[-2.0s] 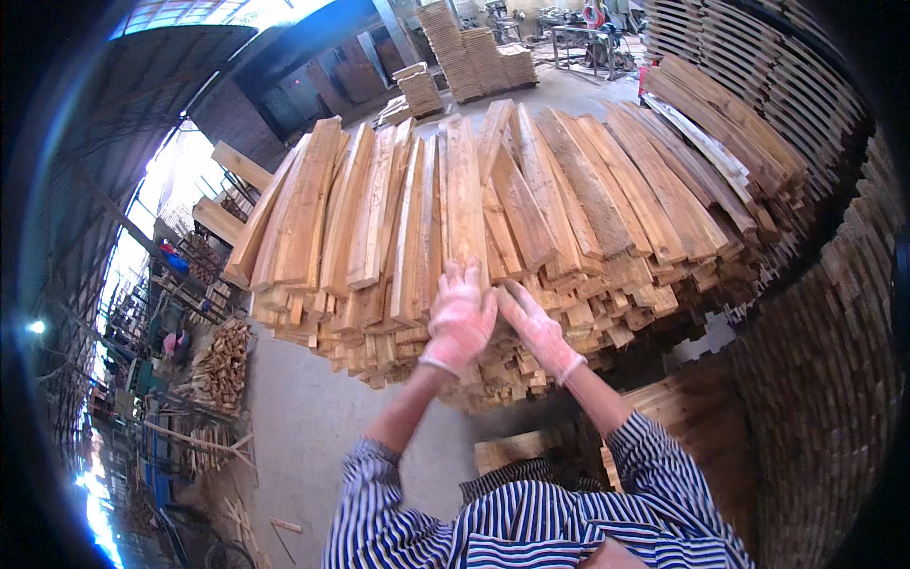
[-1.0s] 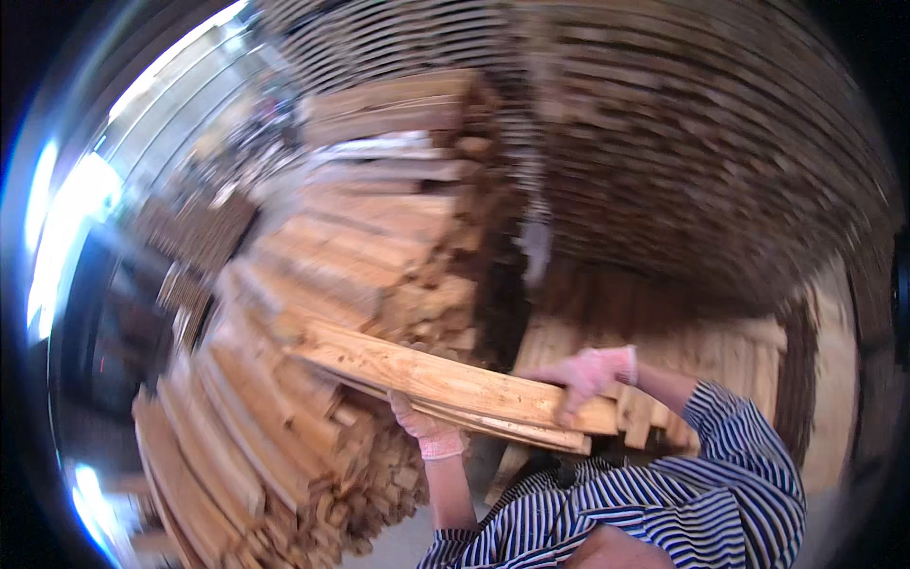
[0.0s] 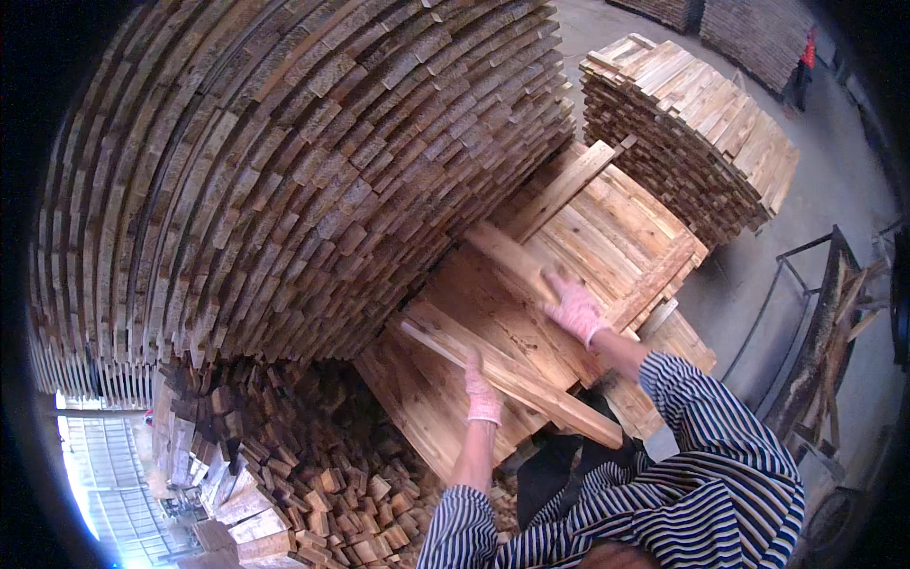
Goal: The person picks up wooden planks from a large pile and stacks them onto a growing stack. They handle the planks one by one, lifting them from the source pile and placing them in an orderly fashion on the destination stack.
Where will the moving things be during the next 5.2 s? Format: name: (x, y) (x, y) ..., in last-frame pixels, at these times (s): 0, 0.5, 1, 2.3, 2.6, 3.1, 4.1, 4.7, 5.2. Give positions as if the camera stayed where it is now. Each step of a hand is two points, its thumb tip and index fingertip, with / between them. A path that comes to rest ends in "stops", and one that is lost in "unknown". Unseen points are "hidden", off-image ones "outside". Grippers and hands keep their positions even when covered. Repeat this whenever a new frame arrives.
bunch of wooden planks: (509, 380) (516, 345) (522, 370) hidden hidden hidden hidden hidden hidden
left hand: (470, 347)/(481, 341) (484, 317)/(502, 315) (477, 337)/(502, 331) (452, 546)/(458, 525) outside outside outside outside outside
right hand: (537, 309)/(548, 272) (524, 359)/(526, 320) (545, 284)/(546, 252) outside outside outside outside outside outside

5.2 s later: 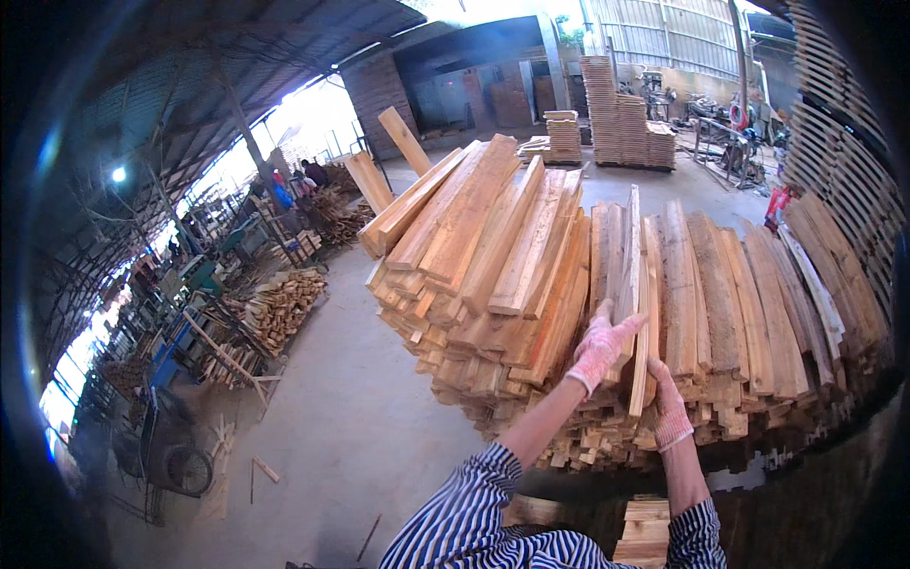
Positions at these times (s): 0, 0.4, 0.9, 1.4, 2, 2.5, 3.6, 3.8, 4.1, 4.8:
bunch of wooden planks: (630, 299) (646, 399) (661, 461) (736, 518) outside outside outside outside outside outside
left hand: (632, 321)/(612, 302) (612, 401)/(638, 401) (650, 499)/(661, 483) outside/(702, 564) outside outside outside outside outside outside
right hand: (651, 362)/(633, 362) (672, 525)/(679, 480) (649, 542)/(690, 502) outside/(722, 565) outside outside outside outside outside outside

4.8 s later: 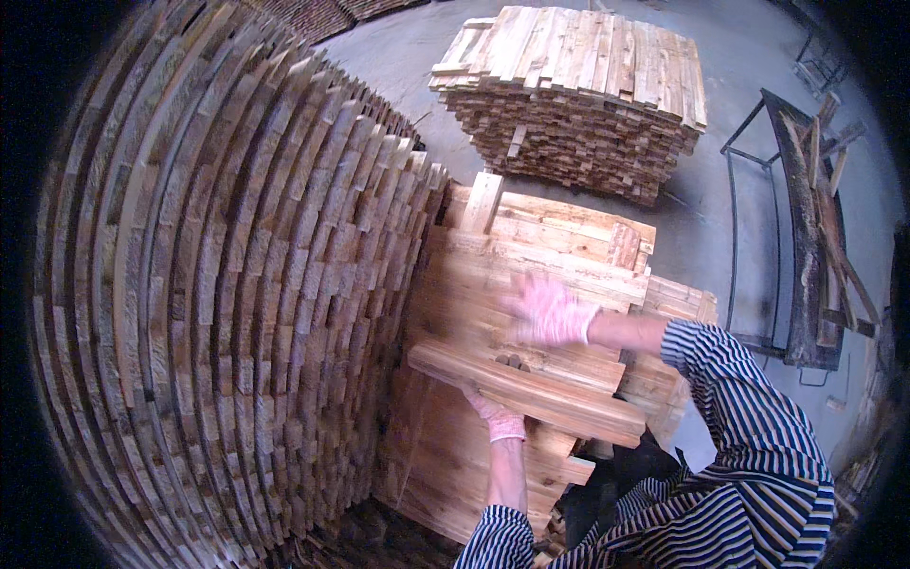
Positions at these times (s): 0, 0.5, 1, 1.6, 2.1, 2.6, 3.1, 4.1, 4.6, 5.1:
bunch of wooden planks: (526, 394) (529, 357) (502, 318) (532, 236) hidden hidden hidden hidden hidden hidden
bunch of wooden planks: hidden hidden hidden hidden hidden outside outside outside outside (448, 501)
left hand: (458, 378)/(487, 348) (457, 344)/(492, 322) (453, 323)/(480, 295) (567, 341)/(524, 326) (484, 466)/(458, 462) outside outside outside outside outside/(450, 545)
right hand: (516, 333)/(505, 294) (525, 237)/(518, 216) (529, 341)/(515, 300) (541, 205)/(533, 190) (514, 273)/(494, 255) outside outside outside outside (501, 552)/(442, 528)

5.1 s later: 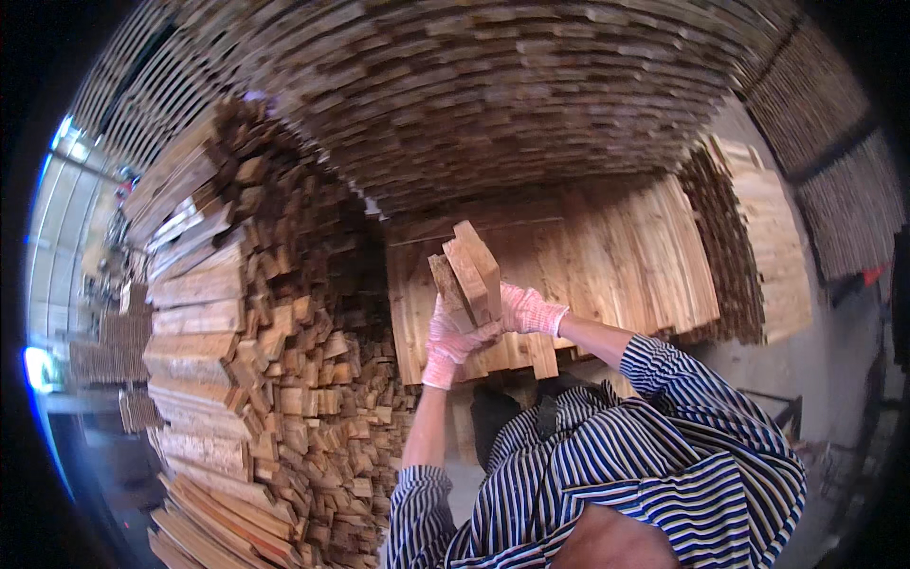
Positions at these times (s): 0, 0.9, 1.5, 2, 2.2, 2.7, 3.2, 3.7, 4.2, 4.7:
bunch of wooden planks: (469, 277) (556, 347) (555, 349) (555, 349) (555, 349) (555, 349) (555, 349) hidden hidden hidden
bunch of wooden planks: outside outside outside outside outside outside outside outside outside (229, 533)
left hand: (467, 312)/(479, 290) (499, 367)/(486, 334) (566, 264)/(541, 264) (467, 238)/(458, 204) (468, 236)/(460, 204) (518, 275)/(488, 252) (305, 511)/(279, 534) outside (256, 560)/(224, 552) outside
right hand: (488, 340)/(476, 277) (648, 325)/(635, 303) (590, 272)/(598, 239) (629, 237)/(619, 211) (631, 223)/(621, 196) (627, 188)/(626, 165) (516, 352)/(503, 318) (396, 412)/(366, 391) (246, 523)/(265, 537) (257, 518)/(276, 532)

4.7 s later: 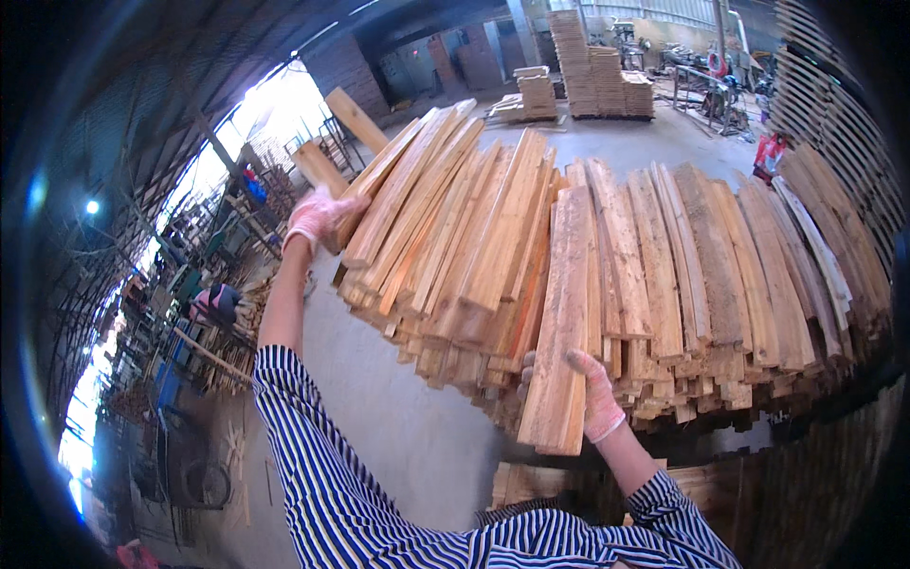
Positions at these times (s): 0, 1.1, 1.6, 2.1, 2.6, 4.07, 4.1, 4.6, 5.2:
bunch of wooden planks: (564, 313) (556, 313) (548, 302) (546, 320) (746, 337) outside outside outside outside
left hand: (364, 206)/(333, 189) (354, 216)/(361, 219) (490, 420)/(456, 378) (549, 372)/(527, 345) (720, 430)/(694, 352) (701, 518)/(702, 484) (699, 517)/(702, 482) (708, 481)/(707, 456) (706, 466)/(715, 450)
right hand: (572, 353)/(534, 353) (569, 354)/(549, 356) (561, 386)/(560, 347) (588, 437)/(612, 360) (709, 445)/(759, 396) outside outside (689, 563)/outside outside

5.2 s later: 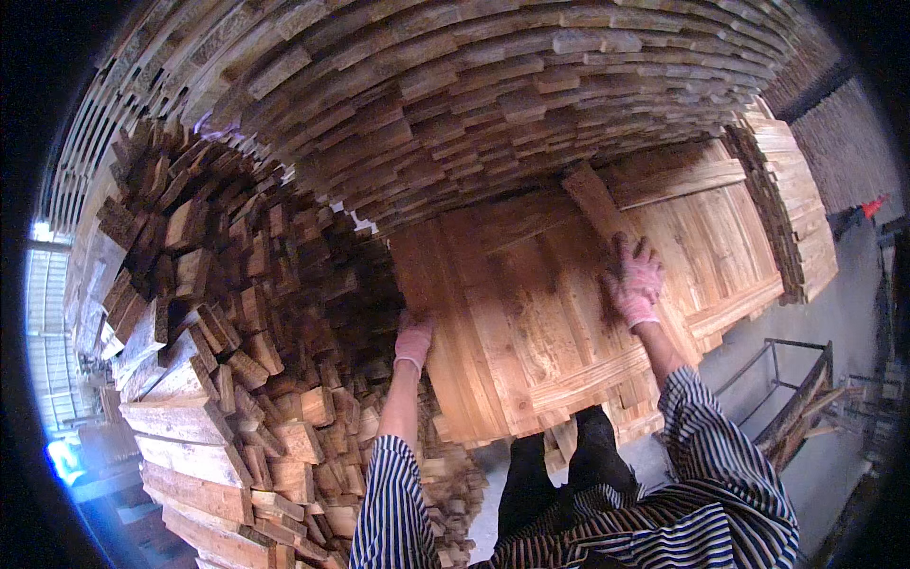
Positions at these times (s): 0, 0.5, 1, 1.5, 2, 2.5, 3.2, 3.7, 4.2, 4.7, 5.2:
bunch of wooden planks: (628, 259) (660, 277) (577, 294) hidden hidden hidden hidden hidden hidden hidden hidden
pair of wooden planks: hidden hidden hidden (224, 527) (216, 509) (267, 514) (495, 342) (529, 304) (610, 279) hidden hidden
left hand: (444, 312)/(423, 299) (449, 296)/(437, 295) (464, 337)/(457, 331) (485, 343)/(452, 338) (455, 490)/(432, 475) (287, 566)/(281, 490) (484, 325)/(498, 321) (527, 313)/(537, 304) (591, 419)/(599, 367) (576, 399)/(548, 363) (473, 497)/(443, 469)
right hand: (608, 276)/(625, 238) (529, 302)/(547, 272) (570, 306)/(586, 275) (448, 385)/(437, 334) (284, 550)/(235, 525) outside/(276, 546) (584, 353)/(605, 313) (563, 355)/(577, 306) (603, 299)/(615, 270) (515, 334)/(515, 287) (257, 537)/(206, 501)

